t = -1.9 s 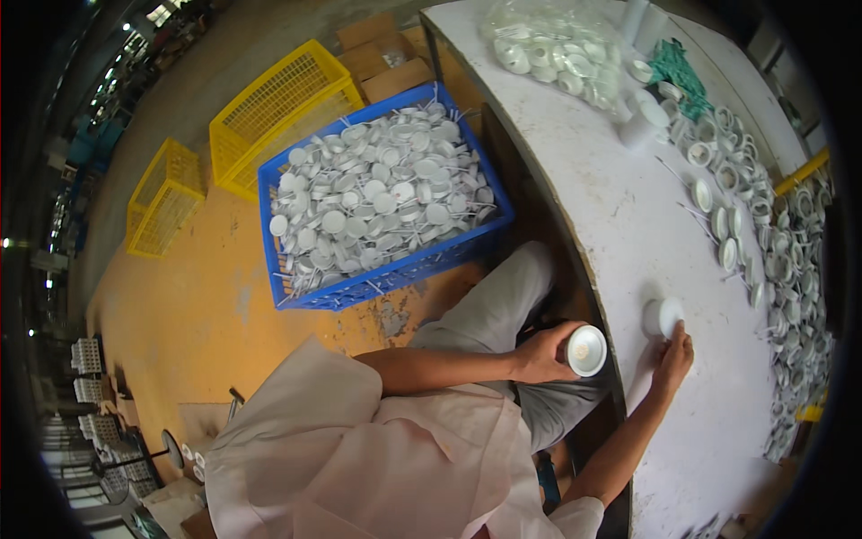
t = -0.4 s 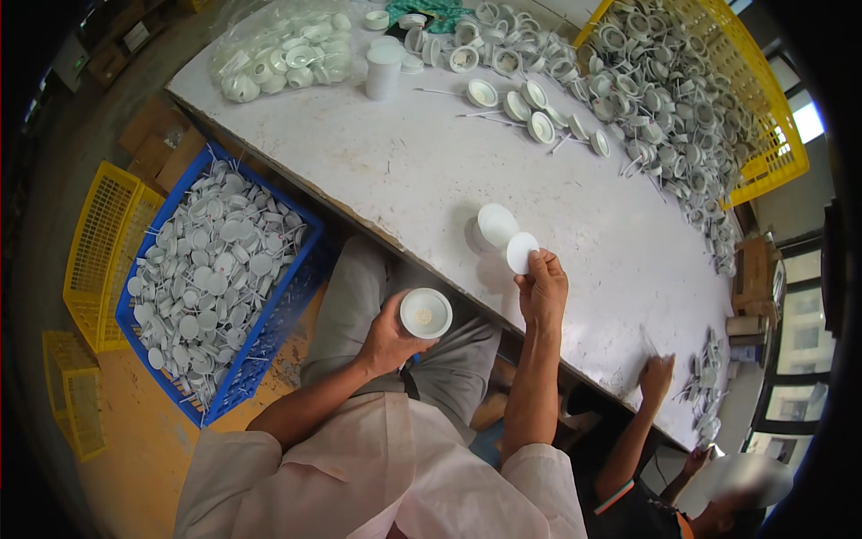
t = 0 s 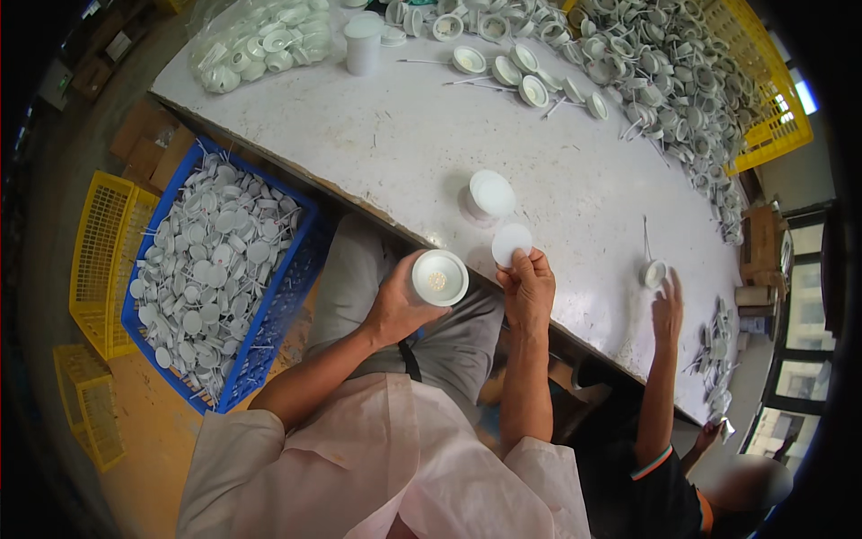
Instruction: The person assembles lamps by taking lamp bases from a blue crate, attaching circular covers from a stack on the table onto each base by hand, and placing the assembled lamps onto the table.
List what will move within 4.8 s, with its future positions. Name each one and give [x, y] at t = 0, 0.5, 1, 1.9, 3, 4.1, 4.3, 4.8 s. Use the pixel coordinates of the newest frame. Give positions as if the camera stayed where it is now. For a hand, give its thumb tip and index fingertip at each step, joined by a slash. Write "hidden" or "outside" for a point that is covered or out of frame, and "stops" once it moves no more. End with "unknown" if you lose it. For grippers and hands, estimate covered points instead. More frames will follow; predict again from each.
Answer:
white round lamp base with wire: [439, 278] [445, 281] [441, 284] [267, 246] hidden hidden hidden hidden
white circular cover: [512, 247] [453, 280] [442, 281] [268, 245] hidden hidden hidden hidden
white round lamp base with wire: [655, 275] [655, 275] [655, 275] [649, 261] [430, 301] [416, 295] [420, 285] [423, 282]
white circular cover: hidden hidden hidden hidden hidden [511, 215] [499, 241] [444, 280]
left hand: [442, 308]/[428, 254] [449, 298]/[442, 259] [438, 285]/[437, 259] [254, 237]/[257, 230] [439, 331]/[439, 266] [434, 327]/[420, 270] [439, 317]/[427, 259] [442, 311]/[434, 255]
right hand: [517, 255]/[518, 248] [470, 308]/[462, 293] [454, 313]/[444, 297] [633, 259]/[670, 262] [438, 334]/[471, 251] [523, 225]/[513, 229] [510, 248]/[502, 247] [470, 306]/[455, 282]

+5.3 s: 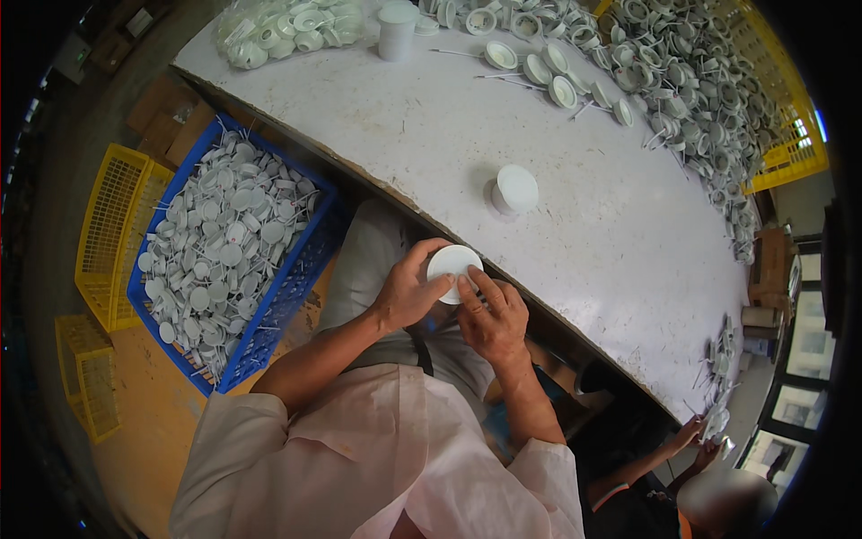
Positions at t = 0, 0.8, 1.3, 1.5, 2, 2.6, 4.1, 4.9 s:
white round lamp base with wire: [454, 274] [405, 268] [262, 222] hidden hidden hidden hidden hidden
white circular cover: [455, 271] [406, 266] [263, 221] hidden hidden hidden hidden hidden
white round lamp base with wire: hidden [660, 274] [660, 274] [660, 274] [656, 265] [437, 256] [454, 260] [451, 272]
left hand: [451, 279]/[448, 248] [398, 253]/[399, 239] [229, 224]/[227, 219] [255, 219]/[254, 219] [377, 270]/[383, 263] [451, 287]/[433, 236] [459, 279]/[449, 239] [447, 273]/[448, 247]
right hand: [469, 306]/[464, 280] [431, 299]/[415, 275] [571, 284]/[578, 271] [639, 293]/[642, 298] [635, 284]/[632, 290] [497, 268]/[502, 274] [476, 295]/[467, 271] [463, 303]/[459, 279]

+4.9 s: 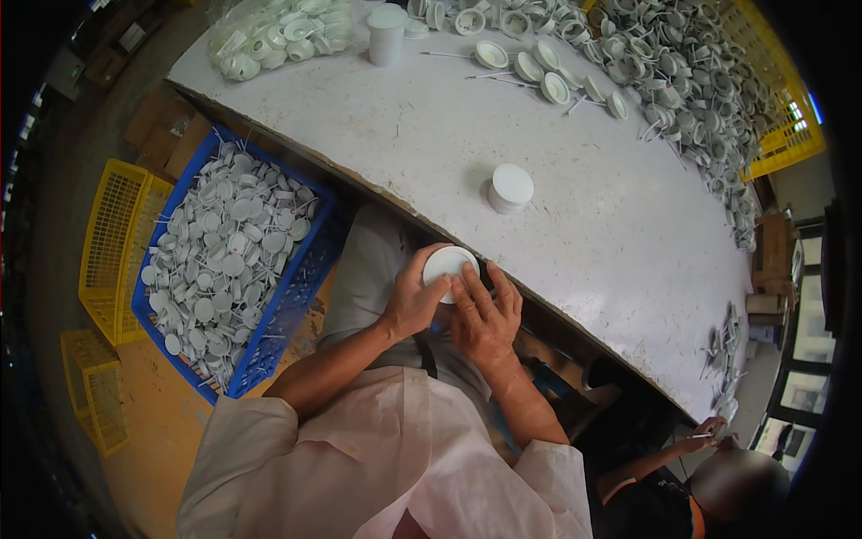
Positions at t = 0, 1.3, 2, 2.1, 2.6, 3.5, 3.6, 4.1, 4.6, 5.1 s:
white round lamp base with wire: [450, 274] [258, 237] hidden hidden hidden hidden hidden hidden hidden hidden
white circular cover: [450, 271] [259, 236] hidden hidden hidden hidden hidden hidden hidden hidden
white round lamp base with wire: hidden hidden hidden hidden [681, 277] [609, 264] [597, 265] [478, 271] [436, 247] [423, 241]
left hand: [447, 275]/[446, 249] [256, 236]/[258, 240] [347, 264]/[351, 259] [358, 266]/[362, 262] [352, 268]/[355, 265] [503, 309]/[511, 260] [522, 309]/[528, 246] [482, 315]/[479, 234] [447, 286]/[433, 214] [419, 265]/[421, 212]
right hand: [464, 304]/[458, 280] [513, 278]/[522, 263] [487, 212]/[534, 175] [491, 212]/[538, 176] [569, 233]/[594, 220] [592, 269]/[653, 254] [574, 273]/[639, 251] [481, 306]/[532, 248] [522, 232]/[540, 216] [467, 245]/[481, 226]

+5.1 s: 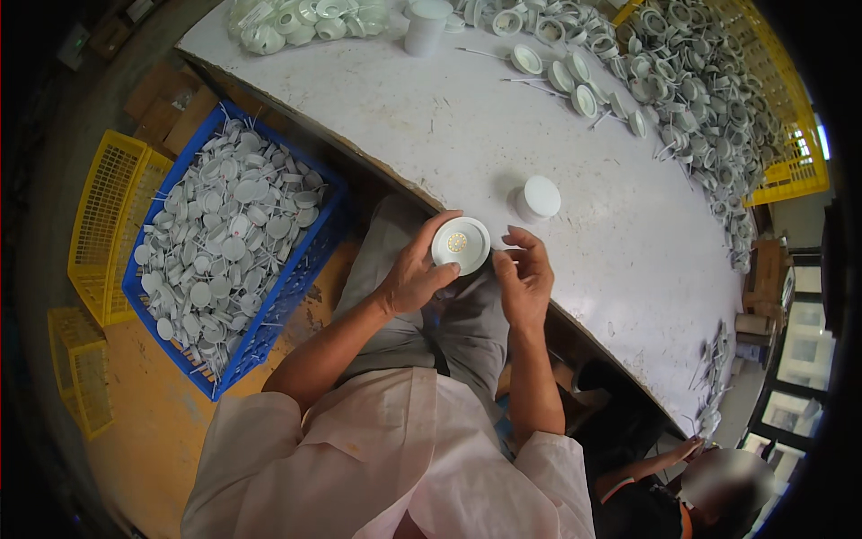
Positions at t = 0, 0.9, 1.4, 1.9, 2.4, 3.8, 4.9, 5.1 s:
white round lamp base with wire: [461, 245] [458, 249] [451, 252] [449, 251] [455, 254] [423, 269] [471, 275] [485, 277]
white circular cover: hidden hidden hidden hidden hidden hidden [562, 238] [550, 252]
left hand: [451, 269]/[455, 214] [447, 258]/[455, 222] [440, 247]/[452, 224] [439, 248]/[450, 226] [454, 287]/[454, 223] [439, 297]/[417, 239] [468, 310]/[463, 249] [481, 311]/[479, 248]
right hand: [498, 252]/[512, 234] [466, 252]/[474, 239] [465, 250]/[474, 238] [461, 253]/[470, 243] [467, 253]/[476, 243] [534, 209]/[537, 197] [563, 246]/[567, 245] [557, 258]/[556, 261]

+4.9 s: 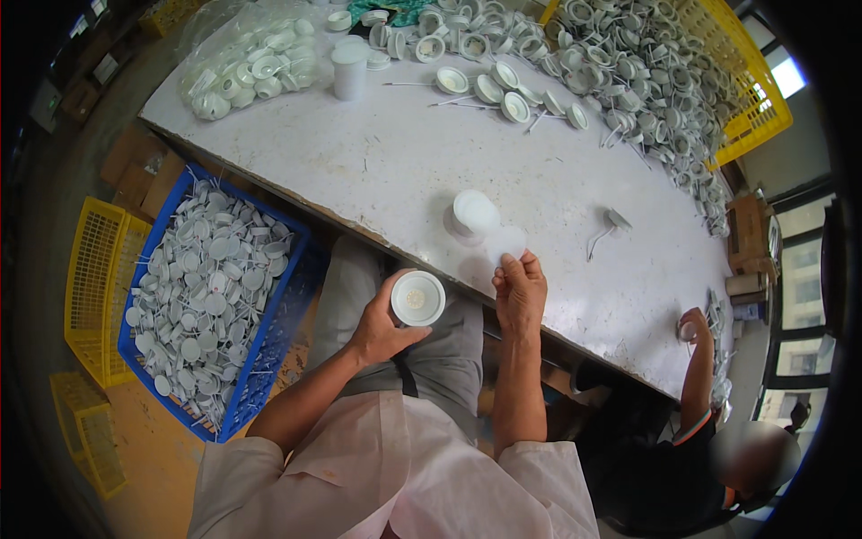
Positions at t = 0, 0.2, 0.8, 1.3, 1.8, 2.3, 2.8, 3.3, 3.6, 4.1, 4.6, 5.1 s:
white round lamp base with wire: [418, 298] [429, 297] [443, 297] [449, 297] [443, 295] [440, 299] [440, 302] [436, 300] [436, 302] [440, 299] [298, 286] [200, 367]
white circular cover: [506, 247] [497, 263] [498, 290] [459, 301] [444, 294] [440, 298] [442, 301] [438, 299] [438, 301] [440, 298] [298, 286] [199, 366]
white round lamp base with wire: [617, 220] [617, 220] [617, 220] [617, 220] [617, 220] [617, 220] [617, 220] [617, 220] [617, 220] [617, 220] [617, 220] [590, 202]
left hand: [424, 331]/[411, 274] [435, 330]/[424, 271] [449, 330]/[439, 271] [452, 330]/[444, 272] [447, 306]/[442, 270] [438, 304]/[437, 272] [443, 295]/[443, 279] [438, 289]/[439, 280] [438, 291]/[438, 279] [446, 303]/[446, 278] [290, 287]/[288, 272] [210, 368]/[194, 370]
right hand: [509, 254]/[513, 252] [505, 266]/[505, 269] [505, 294]/[504, 295] [471, 300]/[467, 291] [456, 292]/[458, 284] [448, 299]/[453, 290] [450, 299]/[455, 294] [445, 300]/[451, 293] [448, 298]/[452, 296] [457, 294]/[460, 292] [607, 236]/[610, 247] [583, 223]/[584, 226]

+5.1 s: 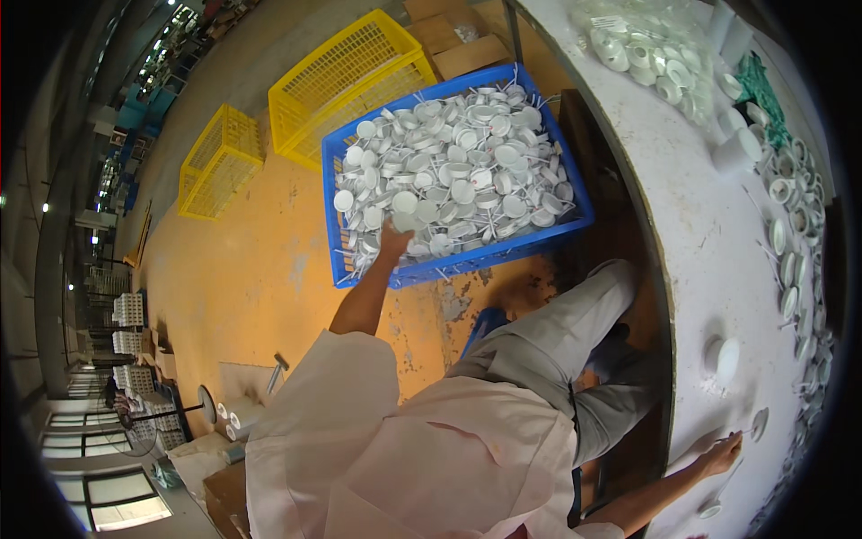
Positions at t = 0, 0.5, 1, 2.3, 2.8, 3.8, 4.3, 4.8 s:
white round lamp base with wire: [758, 424] [768, 436] [702, 384] [728, 377] [727, 394] [723, 403] [722, 404] [720, 412]
white circular cover: hidden hidden hidden [715, 376] [713, 400] [692, 380] [690, 382] [688, 388]
left hand: [413, 232]/[393, 218] [426, 248]/[425, 243] [669, 401]/[691, 351] [676, 385]/[707, 335] [676, 397]/[708, 349] [691, 387]/[704, 364] [687, 382]/[704, 365] [688, 383]/[704, 372]
right hand: [740, 431]/[736, 432] [731, 457]/[733, 450] [631, 403]/[634, 403] [718, 388]/[709, 392] [710, 407]/[712, 407] [668, 412]/[695, 392] [668, 412]/[693, 394] [667, 418]/[690, 403]

